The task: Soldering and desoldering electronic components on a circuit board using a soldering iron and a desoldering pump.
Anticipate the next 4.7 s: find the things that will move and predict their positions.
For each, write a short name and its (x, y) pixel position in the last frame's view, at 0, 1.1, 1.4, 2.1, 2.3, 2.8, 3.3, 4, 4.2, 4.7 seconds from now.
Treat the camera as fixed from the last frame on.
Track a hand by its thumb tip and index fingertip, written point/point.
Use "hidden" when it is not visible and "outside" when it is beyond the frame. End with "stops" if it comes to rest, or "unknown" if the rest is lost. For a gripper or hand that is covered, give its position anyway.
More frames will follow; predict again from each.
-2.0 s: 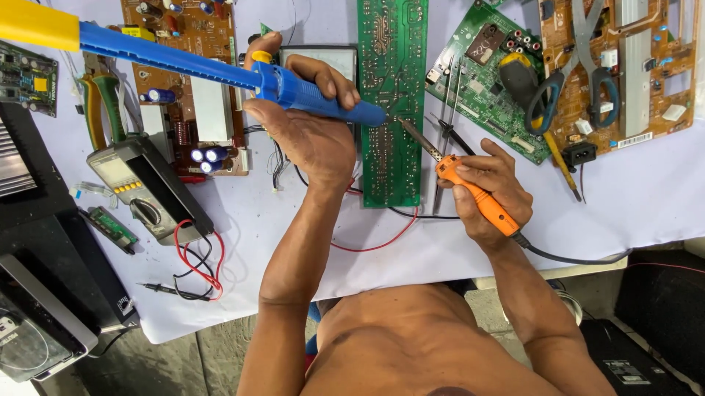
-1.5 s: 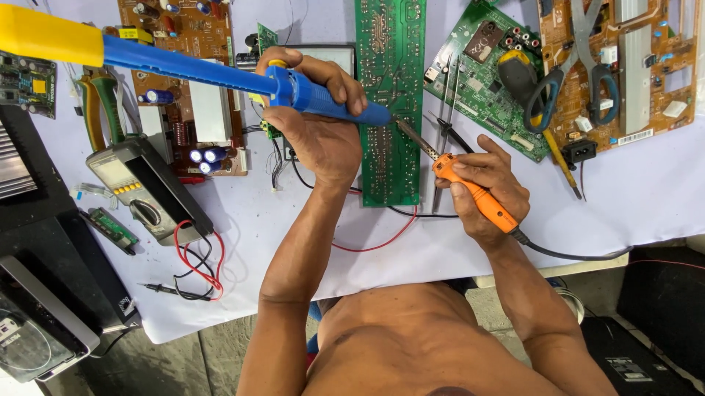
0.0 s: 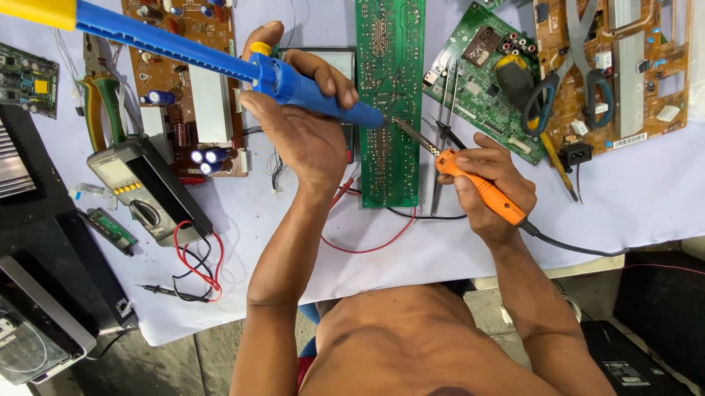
blue and yellow desoldering pump: (262, 75) (416, 216) (421, 233) (250, 104) (269, 95) (273, 108) (423, 240) (261, 108) (277, 109) (272, 124)
orange soldering iron: (460, 172) (597, 131) (434, 187) (451, 175) (451, 175) (547, 163) (429, 202) (462, 177) (457, 179) (579, 172)
left hand: (241, 100)/(281, 37) (408, 226)/(408, 208) (413, 234)/(427, 222) (227, 135)/(268, 63) (253, 125)/(286, 56) (295, 124)/(293, 68) (408, 239)/(421, 231) (244, 134)/(277, 71) (263, 139)/(289, 73) (299, 145)/(288, 83)
right hand: (462, 177)/(462, 165) (640, 201)/(626, 128) (448, 232)/(438, 185) (452, 179)/(453, 168) (450, 181)/(453, 170) (559, 195)/(567, 158) (451, 250)/(437, 202) (465, 177)/(465, 168) (459, 181)/(460, 174) (604, 206)/(607, 168)

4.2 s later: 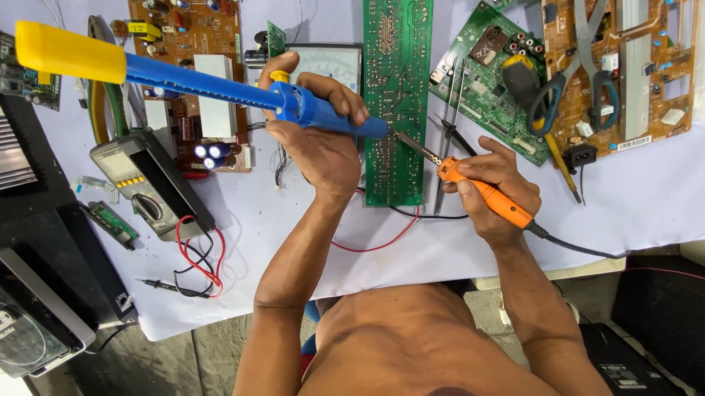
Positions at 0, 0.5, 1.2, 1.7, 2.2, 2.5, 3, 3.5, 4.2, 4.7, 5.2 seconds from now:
blue and yellow desoldering pump: (286, 102) (282, 116) (400, 213) (245, 104) (269, 116) (383, 189) (428, 239) (227, 113) (271, 107) (415, 238) (346, 183)
orange soldering iron: (463, 177) (586, 171) (541, 148) (437, 177) (440, 176) (686, 150) (442, 187) (442, 182) (445, 185) (483, 195) (495, 176)
left hand: (272, 131)/(299, 66) (310, 137)/(299, 75) (401, 223)/(398, 206) (224, 137)/(259, 60) (261, 154)/(287, 90) (399, 211)/(393, 175) (420, 238)/(429, 224) (181, 153)/(255, 49) (253, 144)/(293, 86) (395, 244)/(416, 207) (373, 219)/(378, 160)
right hand: (464, 180)/(465, 172) (611, 206)/(614, 168) (568, 190)/(566, 147) (437, 181)/(437, 172) (440, 180)/(439, 170) (691, 227)/(660, 138) (462, 234)/(450, 183) (442, 189)/(444, 174) (445, 196)/(446, 180) (502, 236)/(491, 199) (498, 181)/(499, 164)

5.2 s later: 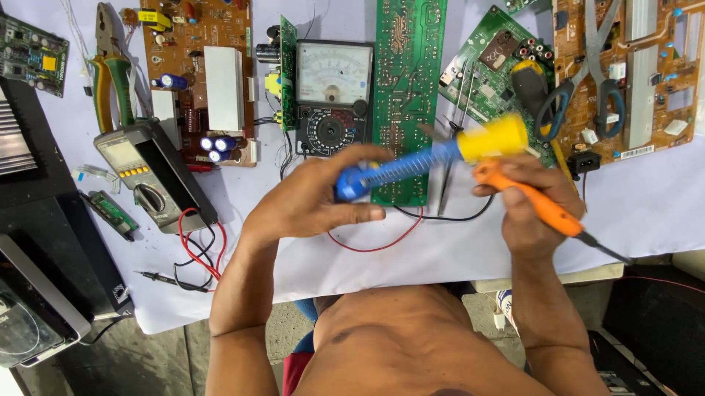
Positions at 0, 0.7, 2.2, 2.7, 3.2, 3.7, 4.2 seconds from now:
blue and yellow desoldering pump: (355, 183) (300, 126) (275, 124) (307, 140) (295, 157) (429, 256) (272, 135)
orange soldering iron: (502, 181) (455, 189) (466, 194) (467, 192) (564, 193) (440, 218) (457, 191)
left hand: (381, 220)/(387, 162) (292, 157)/(317, 100) (253, 152)/(296, 90) (293, 176)/(314, 106) (304, 142)/(302, 114) (426, 256)/(429, 242) (248, 170)/(298, 92)
right hand: (505, 187)/(506, 170) (454, 195)/(455, 182) (466, 199)/(469, 184) (466, 197)/(464, 184) (572, 218)/(580, 177) (459, 260)/(443, 213) (459, 194)/(460, 179)

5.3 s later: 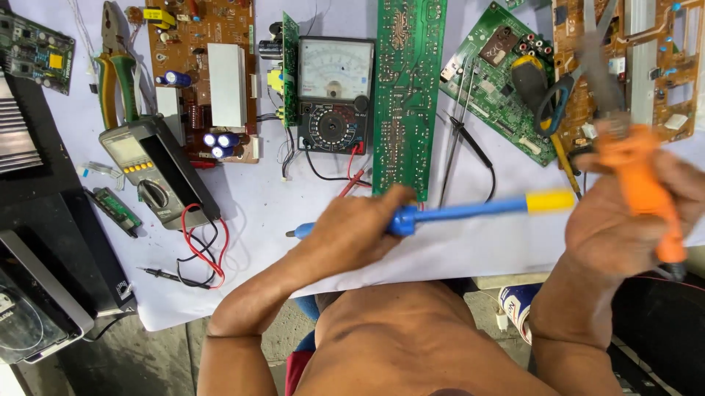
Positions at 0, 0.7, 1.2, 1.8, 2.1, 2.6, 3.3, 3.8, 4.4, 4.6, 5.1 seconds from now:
blue and yellow desoldering pump: (410, 219) (370, 215) (286, 147) (302, 152) (416, 234) (415, 229) (290, 141) (310, 162) (406, 232) (417, 240) (269, 152)
orange soldering iron: (632, 165) (566, 166) (454, 212) (515, 197) (481, 182) (510, 175) (448, 222) (449, 221) (503, 175) (417, 209) (457, 208)
left hand: (406, 232)/(410, 200) (364, 231)/(383, 207) (257, 178)/(295, 106) (332, 179)/(329, 122) (396, 243)/(407, 219) (399, 244)/(412, 213) (259, 168)/(301, 106) (290, 192)/(323, 128) (395, 241)/(406, 212) (411, 245)/(413, 230) (260, 140)/(294, 98)
right hand: (655, 228)/(664, 161) (574, 177)/(587, 156) (455, 214)/(454, 207) (523, 217)/(527, 193) (500, 224)/(487, 177) (532, 229)/(515, 168) (442, 224)/(445, 216) (443, 225)/(447, 214) (527, 222)/(517, 171) (433, 250)/(417, 203) (459, 208)/(458, 200)

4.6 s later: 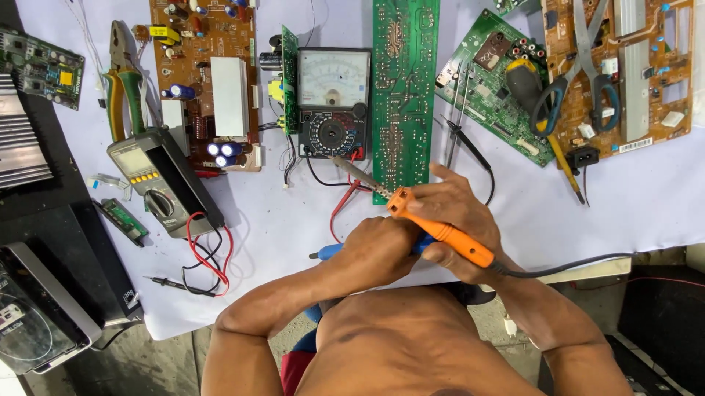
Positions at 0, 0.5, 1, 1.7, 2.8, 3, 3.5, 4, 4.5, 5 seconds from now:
blue and yellow desoldering pump: (416, 244) (271, 161) (305, 155) (414, 235) (296, 117) (310, 126) (327, 128) (422, 248) (345, 191) (305, 131)
orange soldering iron: (414, 213) (456, 212) (452, 215) (566, 169) (455, 188) (456, 188) (458, 189) (490, 194) (487, 197) (460, 201)
left hand: (411, 250)/(414, 235) (262, 150)/(294, 109) (287, 182)/(316, 119) (407, 243)/(413, 218) (281, 138)/(308, 86) (297, 156)/(317, 91) (320, 163)/(335, 102) (400, 256)/(418, 230) (366, 221)/(369, 170) (281, 160)/(308, 95)
right hand: (431, 253)/(415, 207) (457, 212)/(456, 205) (451, 219)/(451, 210) (611, 230)/(590, 171) (456, 191)/(458, 178) (453, 194)/(455, 182) (455, 192)/(457, 180) (522, 234)/(499, 189) (491, 205)/(491, 192) (457, 204)/(459, 194)

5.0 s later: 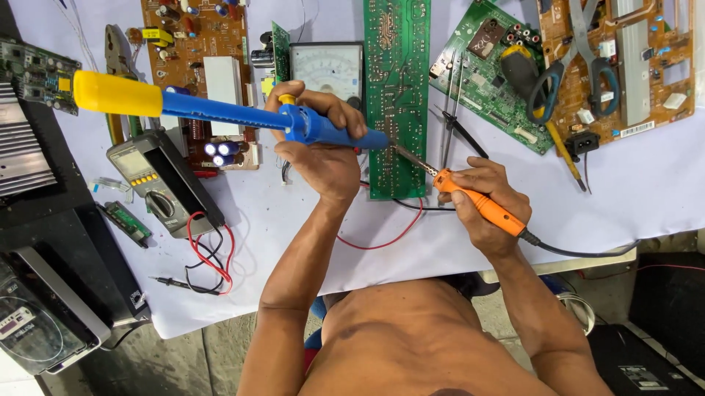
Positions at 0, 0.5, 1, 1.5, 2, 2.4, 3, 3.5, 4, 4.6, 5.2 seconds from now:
blue and yellow desoldering pump: (294, 122) (230, 117) (255, 109) stops
orange soldering iron: (456, 189) (484, 170) (494, 169) (485, 167) (484, 163) (500, 154) (491, 148) (465, 158) (475, 150) (452, 166) (444, 166)
left hand: (270, 151)/(296, 85) (244, 119)/(219, 97) (240, 69)/(193, 39) outside outside outside (356, 189)/(340, 170) (289, 162)/(266, 147) (273, 156)/(249, 135) (277, 151)/(249, 132) (403, 197)/(358, 154)
right hand: (454, 192)/(455, 182) (478, 195)/(486, 165) (467, 203)/(486, 168) (462, 200)/(477, 168) (469, 196)/(481, 169) (487, 184)/(497, 152) (499, 167)/(494, 144) (480, 167)/(465, 155) (473, 160)/(475, 143) (449, 167)/(450, 164) (438, 169)/(440, 165)

